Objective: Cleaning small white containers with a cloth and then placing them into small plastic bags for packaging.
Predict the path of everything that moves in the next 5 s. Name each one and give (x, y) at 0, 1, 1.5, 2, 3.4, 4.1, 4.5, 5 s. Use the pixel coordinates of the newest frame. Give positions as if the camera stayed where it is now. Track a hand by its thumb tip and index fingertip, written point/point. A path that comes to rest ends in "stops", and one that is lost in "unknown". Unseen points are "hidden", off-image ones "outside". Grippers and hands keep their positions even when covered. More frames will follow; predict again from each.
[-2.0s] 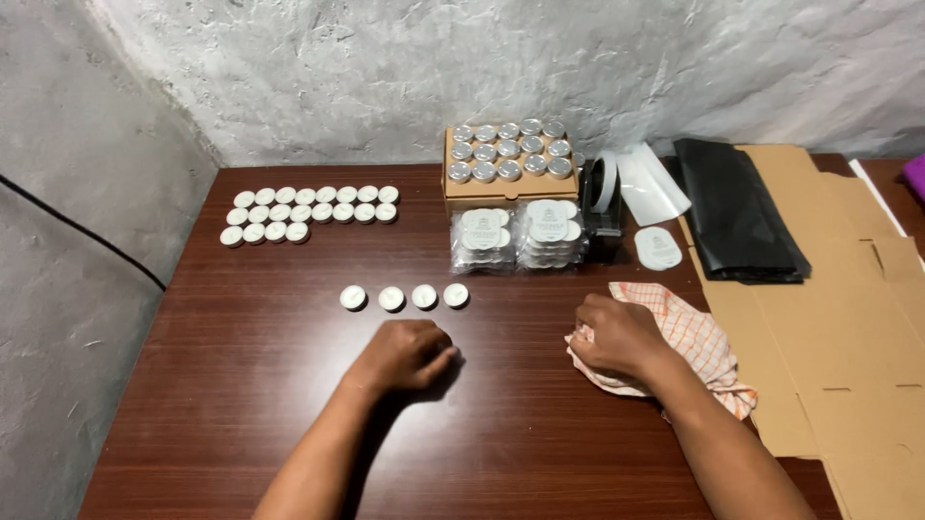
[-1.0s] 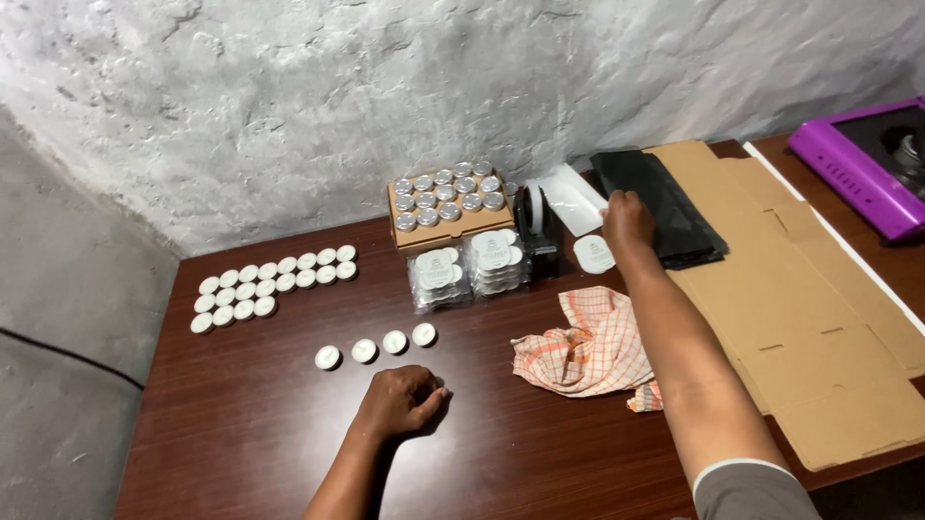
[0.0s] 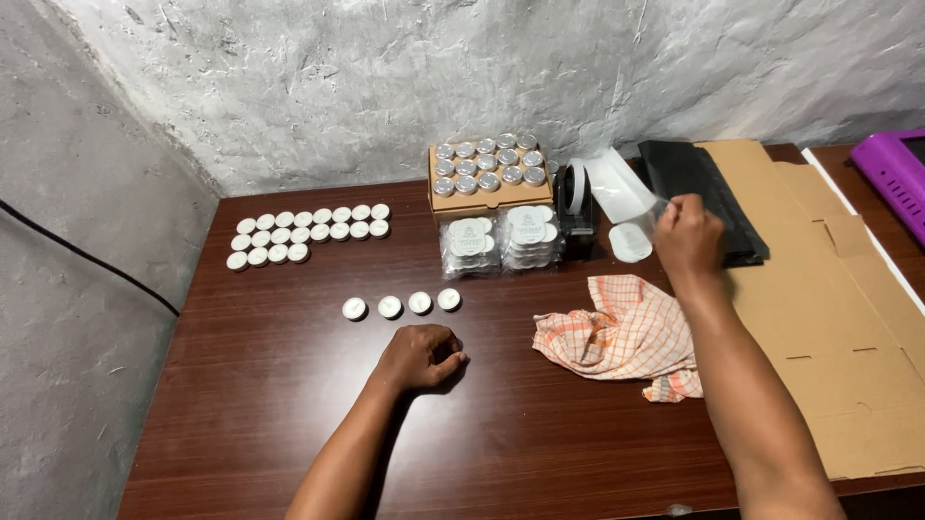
small clear plastic bag: (637, 211) (472, 357) (434, 393) (428, 380) (415, 365) (408, 364) (409, 369) (393, 370)
white tealight candle: (449, 299) (449, 299) (449, 299) (449, 299) (449, 299) (432, 330) (420, 340) (288, 393)
left hand: (464, 358)/(454, 355) (434, 343)/(424, 335) (427, 363)/(425, 352) (417, 354)/(417, 348) (427, 395)/(398, 344) (415, 394)/(390, 338) (417, 401)/(398, 342) (400, 403)/(376, 347)
right hand: (670, 212)/(674, 208) (495, 315)/(493, 308) (454, 350)/(453, 355) (462, 361)/(463, 354) (454, 315)/(450, 312) (445, 351)/(444, 326) (446, 354)/(446, 342) (441, 331)/(439, 324)

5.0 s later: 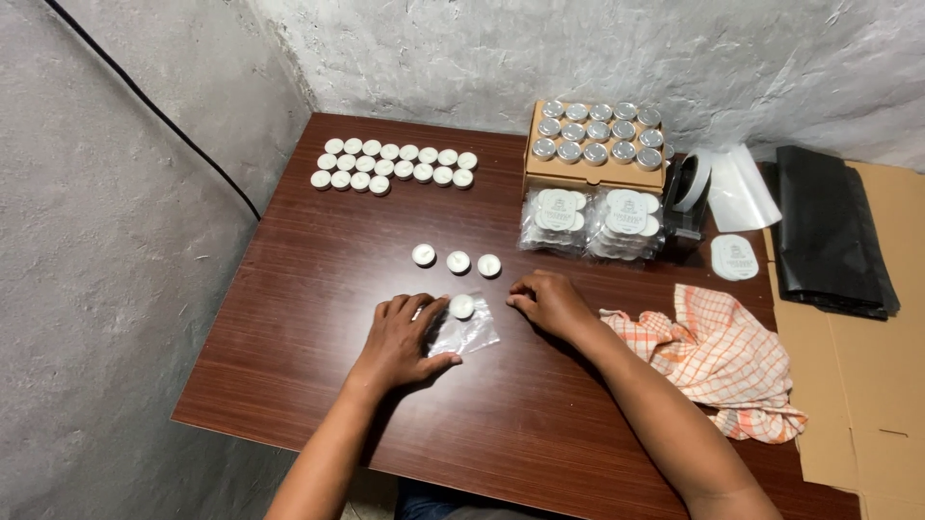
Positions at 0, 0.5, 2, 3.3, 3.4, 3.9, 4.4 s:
small clear plastic bag: (460, 326) (426, 336) (409, 339) (387, 344) (385, 344) (358, 353) (417, 329)
white tealight candle: (488, 264) (485, 267) (359, 363) stops
white tealight candle: (458, 261) (458, 261) (458, 261) (380, 343) (356, 349) stops
white tealight candle: (423, 254) (423, 254) (423, 254) (423, 254) (423, 254) (421, 253) (467, 276)
left hand: (461, 361)/(447, 299) (430, 370)/(406, 314) (416, 374)/(391, 317) (395, 377)/(367, 323) (393, 377)/(364, 325) (368, 388)/(337, 338) (418, 363)/(399, 306)
right hand: (512, 299)/(510, 291) (483, 286)/(489, 259) (477, 304)/(474, 287) (427, 338)/(412, 317) (436, 323)/(420, 305) (416, 276)/(424, 235) (464, 290)/(465, 262)

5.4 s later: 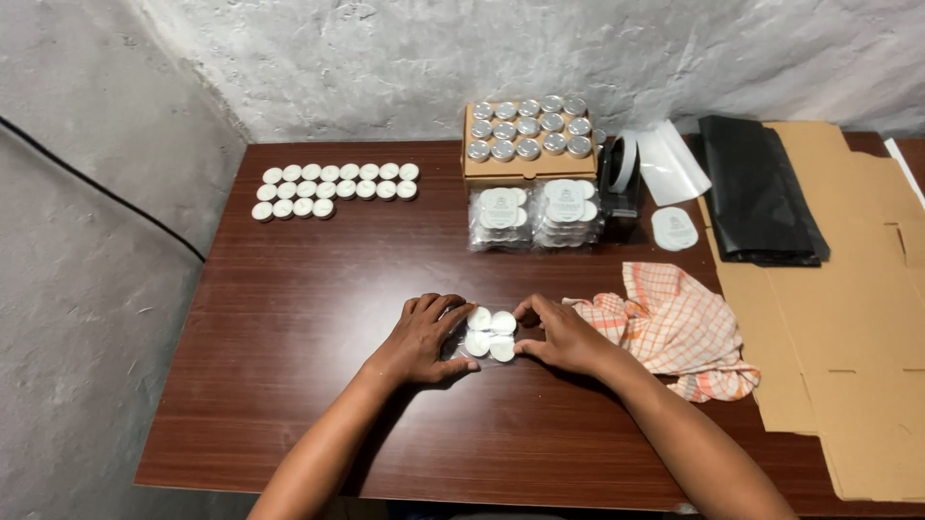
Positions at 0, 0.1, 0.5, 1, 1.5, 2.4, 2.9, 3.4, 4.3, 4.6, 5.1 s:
orange checkered cloth: (672, 326) (672, 326) (672, 326) (672, 326) (672, 326) (672, 326) (672, 326) (672, 326) (672, 326) (672, 326) (726, 346)
white tealight candle: (478, 318) (485, 318) (486, 316) (471, 316) hidden hidden hidden hidden hidden hidden (461, 336)
white tealight candle: (477, 344) (488, 342) (483, 331) (462, 327) (451, 331) (436, 331) (439, 333) (443, 337) (457, 342) (461, 344) (488, 356)
white tealight candle: (502, 348) (510, 349) (504, 343) (490, 340) (478, 340) (470, 339) (468, 340) (468, 342) (468, 340) (484, 342) (503, 346)
white tealight candle: (503, 324) (508, 325) (507, 326) (497, 325) (482, 323) stops
right hand: (518, 351)/(519, 313) (521, 356)/(525, 316) (519, 350)/(523, 320) (514, 350)/(521, 333) (506, 348)/(512, 334) (530, 361)/(514, 354) (521, 366)/(498, 353) (519, 369)/(494, 357) (522, 384)/(497, 346) (526, 369)/(528, 344) (629, 295)/(629, 301)

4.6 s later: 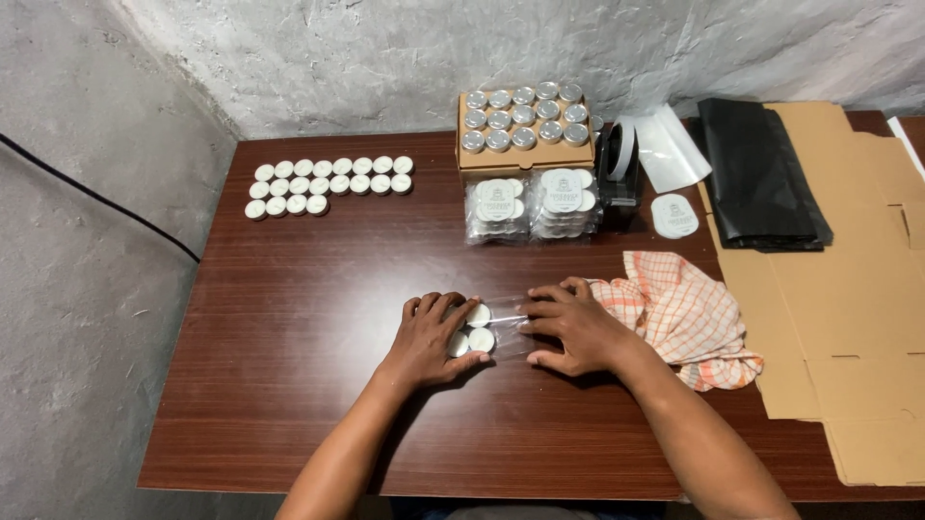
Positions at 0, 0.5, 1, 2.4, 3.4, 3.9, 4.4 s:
orange checkered cloth: (676, 316) (735, 334) (707, 339) stops
white tealight candle: hidden (452, 331) (468, 359) (471, 350) (470, 352) hidden hidden
white tealight candle: (457, 344) (466, 353) (495, 368) stops
white tealight candle: (481, 339) (488, 342) (502, 343) stops
white tealight candle: (477, 315) (475, 320) (476, 336) (482, 328) (479, 328) hidden hidden
white printed paper label: (673, 215) (673, 215) (671, 212) (539, 273) (500, 318) (490, 331) (487, 336)
left hand: (490, 357)/(478, 300) (487, 360)/(467, 306) (495, 370)/(467, 315) (472, 376)/(461, 318) (489, 380)/(482, 332) stops
right hand: (526, 361)/(528, 335) (630, 284)/(630, 289) (659, 213)/(696, 220) (561, 266)/(558, 249) (522, 281)/(518, 293) (511, 288)/(513, 304) (492, 294)/(499, 309)

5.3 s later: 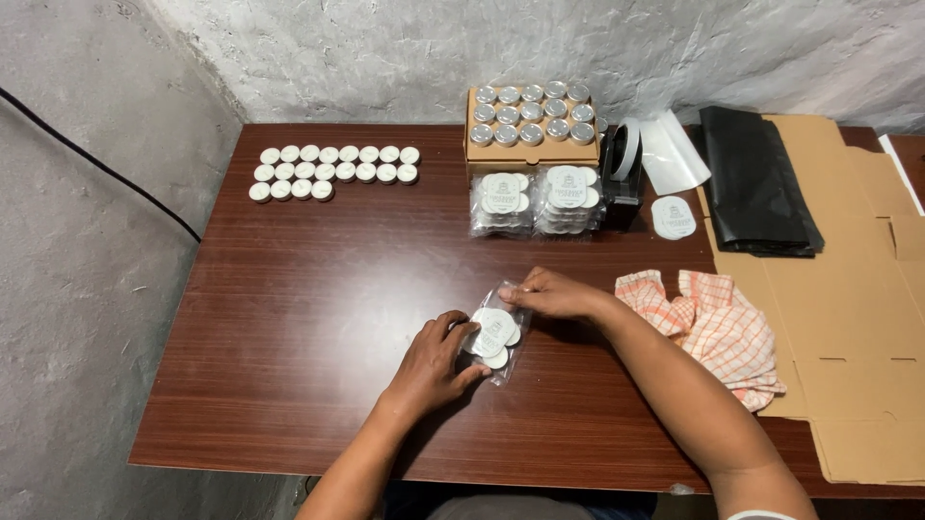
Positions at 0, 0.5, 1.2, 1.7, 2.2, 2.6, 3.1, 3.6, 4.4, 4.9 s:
small clear plastic bag: (496, 332) (496, 335) (501, 340) (498, 340) (487, 336) (497, 308) (508, 305) (514, 288) (520, 303) (519, 320)
white printed paper label: (490, 332) (490, 337) (489, 339) (484, 339) (479, 340) (496, 311) (508, 307) (514, 293) hidden hidden
left hand: (487, 370)/(478, 325) (488, 370)/(478, 326) (488, 304)/(485, 298) (489, 303)/(482, 304) (465, 308)/(465, 310) (468, 285)/(471, 286) (473, 278)/(476, 275) (482, 269)/(487, 267) (486, 288)/(487, 287) (485, 326)/(484, 332)
right hand: (504, 300)/(512, 312) (501, 303)/(506, 315) (539, 322)/(550, 312) (542, 336)/(544, 335) (513, 322)/(516, 324) (529, 293)/(528, 285) (535, 273)/(536, 270) (545, 273)/(547, 264) (557, 291)/(552, 283) (555, 321)/(549, 316)

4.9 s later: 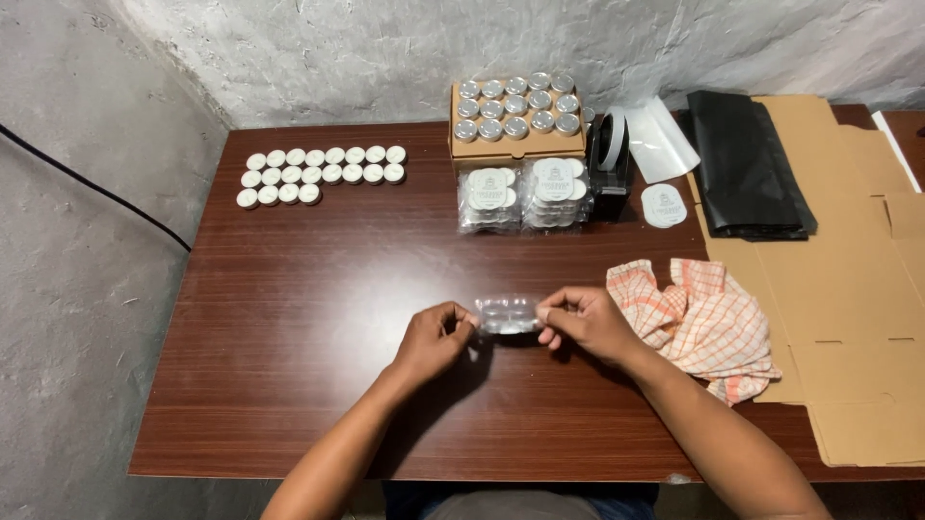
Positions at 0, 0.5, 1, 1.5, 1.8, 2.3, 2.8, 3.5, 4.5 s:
piece of clear tape: hidden hidden hidden hidden hidden hidden (615, 180) (612, 200) (512, 313)
left hand: (473, 324)/(473, 330) (478, 345)/(472, 356) (496, 333)/(502, 328) stops
right hand: (543, 316)/(537, 311) (541, 335)/(534, 336) (542, 333)/(539, 335) (573, 282)/(566, 277) (627, 188)/(623, 192) (612, 177)/(618, 190) (616, 180)/(625, 205) (613, 202)/(611, 210) (518, 318)/(515, 310)

